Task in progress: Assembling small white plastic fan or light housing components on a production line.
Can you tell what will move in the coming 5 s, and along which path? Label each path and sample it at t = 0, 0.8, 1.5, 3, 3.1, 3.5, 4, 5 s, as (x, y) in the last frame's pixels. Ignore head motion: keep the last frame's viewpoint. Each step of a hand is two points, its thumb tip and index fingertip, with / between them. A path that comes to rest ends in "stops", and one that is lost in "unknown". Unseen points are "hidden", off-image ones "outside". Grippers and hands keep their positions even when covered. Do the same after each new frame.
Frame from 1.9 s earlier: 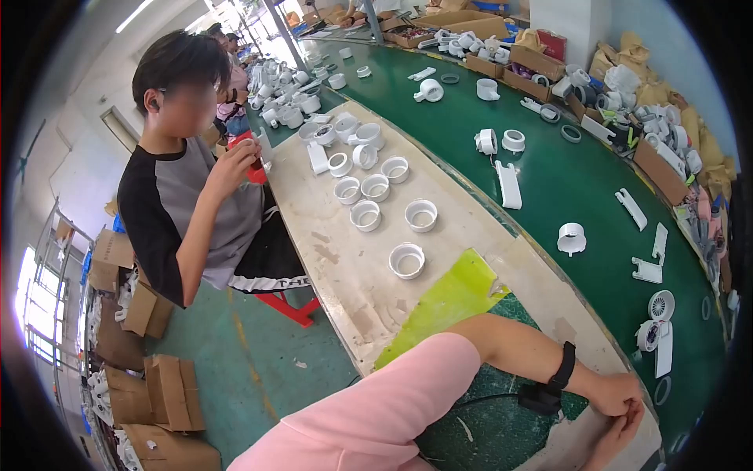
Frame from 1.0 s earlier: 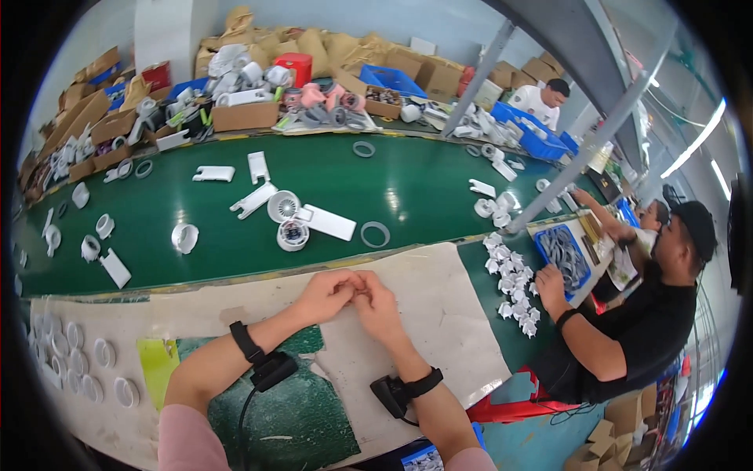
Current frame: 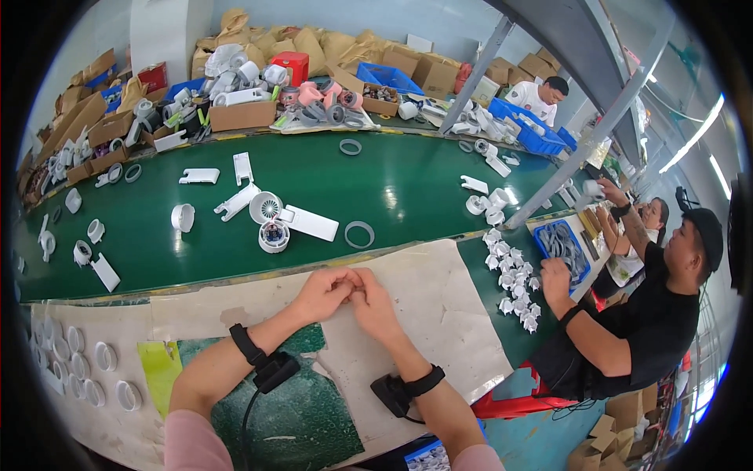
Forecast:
round white fan housing wired to a battery handle: (494, 214) (477, 204) (365, 282) (343, 284) (344, 283) (347, 282) (348, 283) (343, 296)
left hand: (352, 284)/(359, 286) (362, 298)/(368, 289) (348, 262)/(378, 287) (360, 269)/(368, 266) (359, 269)/(367, 265) (364, 272)/(366, 266) (365, 275)/(367, 268) (378, 280)/(373, 267)
right hand: (356, 291)/(350, 278) (463, 208)/(473, 195) (370, 313)/(384, 278) (385, 287)/(385, 280) (387, 287)/(387, 281) (377, 295)/(381, 293) (376, 296)/(382, 298) (381, 304)/(381, 282)

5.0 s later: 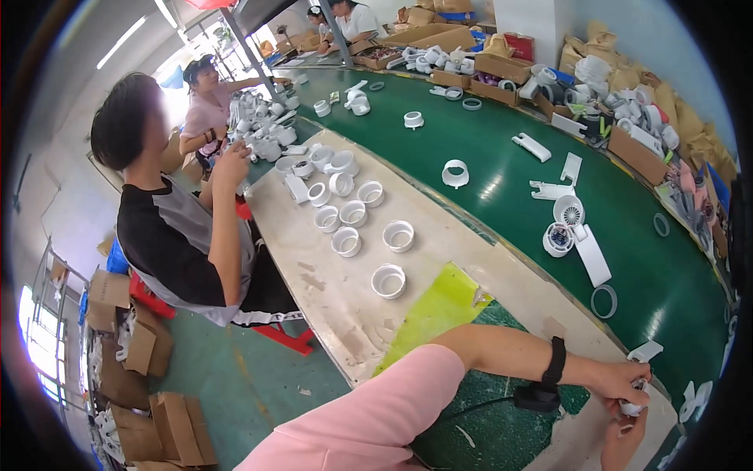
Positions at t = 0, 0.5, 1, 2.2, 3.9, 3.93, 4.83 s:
round white fan housing wired to a battery handle: (633, 398) (640, 396) (642, 398) (642, 398) (658, 394) (657, 394) (649, 408)
left hand: (642, 402)/(643, 387) (635, 410)/(646, 388) (631, 417)/(647, 394) (625, 422)/(642, 395) (644, 399)/(645, 389) (645, 399)/(645, 390) (643, 410)/(651, 400)
right hand: (620, 419)/(635, 403) (629, 397)/(638, 403) (631, 395)/(640, 404) (631, 397)/(637, 407) (659, 406)/(649, 406) (659, 407)/(649, 407) (654, 422)/(649, 412)

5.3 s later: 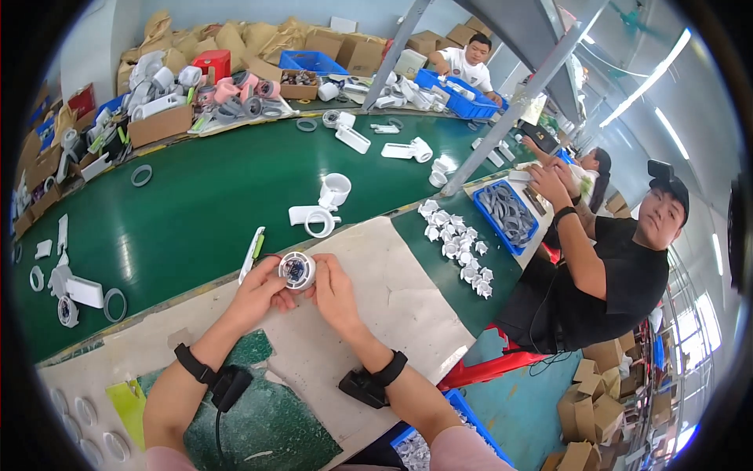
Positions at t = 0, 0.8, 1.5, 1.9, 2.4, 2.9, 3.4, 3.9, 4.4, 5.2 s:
round white fan housing wired to a battery handle: (296, 271) (289, 256) (121, 236) stops
white handheld fan assembly: (346, 130) (346, 130) (346, 130) (346, 130) (346, 130) (346, 130) (311, 132) (291, 210) (250, 300) (239, 339)
small white fan impeller: hidden hidden hidden hidden hidden hidden hidden hidden (414, 213) (399, 227)
left hand: (285, 276)/(294, 265) (280, 268)/(288, 257) (276, 262)/(282, 255) (284, 271)/(293, 269) (285, 271)/(292, 270) (301, 277)/(308, 275) (309, 283)/(309, 278) (281, 242)/(297, 252) (274, 247)/(286, 249) (299, 270)/(321, 268)
right hand: (322, 261)/(311, 263) (315, 264)/(310, 262) (309, 274)/(307, 273) (308, 277)/(306, 276) (310, 278)/(307, 278) (338, 208)/(340, 208) (337, 152)/(349, 141) (373, 253)/(373, 234) (392, 314)/(391, 304) (401, 242)/(408, 222)

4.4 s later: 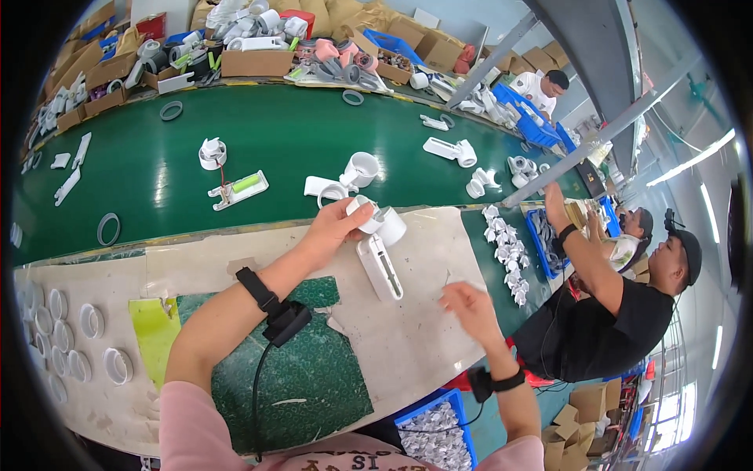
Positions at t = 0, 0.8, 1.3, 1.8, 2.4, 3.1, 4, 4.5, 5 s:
white handheld fan assembly: (379, 239) (385, 276) (379, 261) (384, 261) (404, 257) (405, 253) (413, 258) (413, 265) (411, 267)
small white fan impeller: (491, 213) (474, 222) (406, 234) (409, 231) hidden hidden hidden hidden hidden
left hand: (367, 205)/(373, 212) (391, 232)/(404, 238) (389, 227)/(390, 224) (389, 243)/(397, 224) (404, 244)/(405, 225) (409, 246)/(396, 223) (415, 249)/(405, 224) (410, 247)/(404, 229) (407, 255)/(403, 235)
right hand: (446, 298)/(447, 290) (471, 236)/(480, 220) (405, 247)/(416, 218) (410, 248)/(410, 217) (421, 243)/(422, 213) (397, 236)/(414, 212) (411, 238)/(421, 221) (418, 245)/(418, 233) (409, 250)/(412, 239)

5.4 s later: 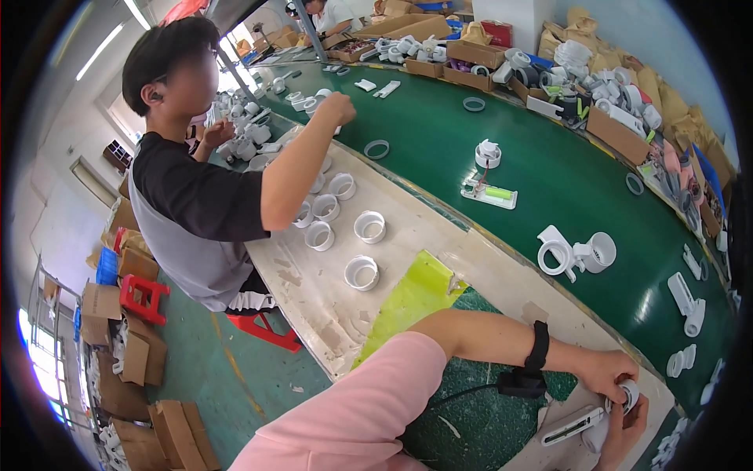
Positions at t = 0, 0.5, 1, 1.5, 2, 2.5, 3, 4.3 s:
white handheld fan assembly: (604, 416) (601, 413) (626, 409) (641, 368) (647, 251) (610, 217) stops
white handheld fan assembly: (688, 306) (688, 306) (688, 306) (688, 306) (688, 306) (688, 306) (680, 313) (654, 345)
left hand: (614, 402)/(625, 385) (618, 400)/(628, 382) (624, 400)/(633, 380) (636, 364)/(632, 363) (637, 378)/(634, 378) (641, 383)/(636, 383) (642, 391)/(639, 390) (636, 366)/(633, 371)
right hand: (619, 400)/(626, 398) (620, 400)/(632, 388) (647, 405)/(652, 399) (664, 405)/(663, 391) (668, 299)/(664, 293) (689, 297)/(709, 293) (696, 315)/(699, 325) unknown

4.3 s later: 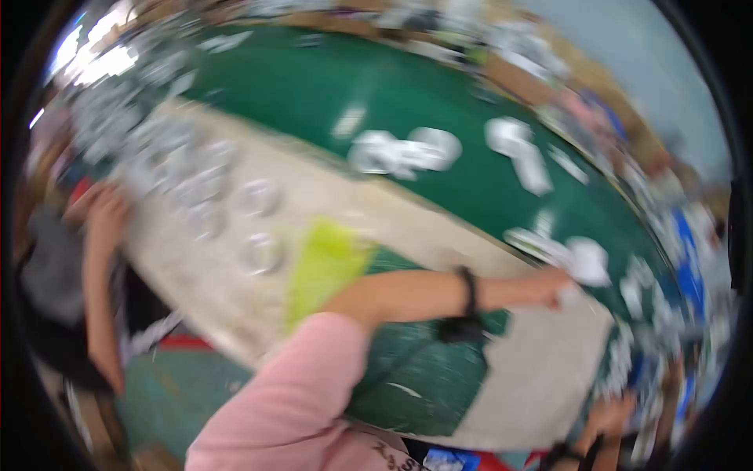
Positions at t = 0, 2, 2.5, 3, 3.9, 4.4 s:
white handheld fan assembly: (567, 258) (577, 271) (572, 272) (584, 287) (565, 280) (566, 284)
small white fan impeller: hidden hidden hidden (575, 325) (553, 322) (553, 323)
left hand: (553, 279)/(551, 283) (591, 303)/(578, 308) (583, 308)/(568, 303) (571, 312)/(568, 310) (566, 305)/(562, 308) (563, 309)/(562, 309)

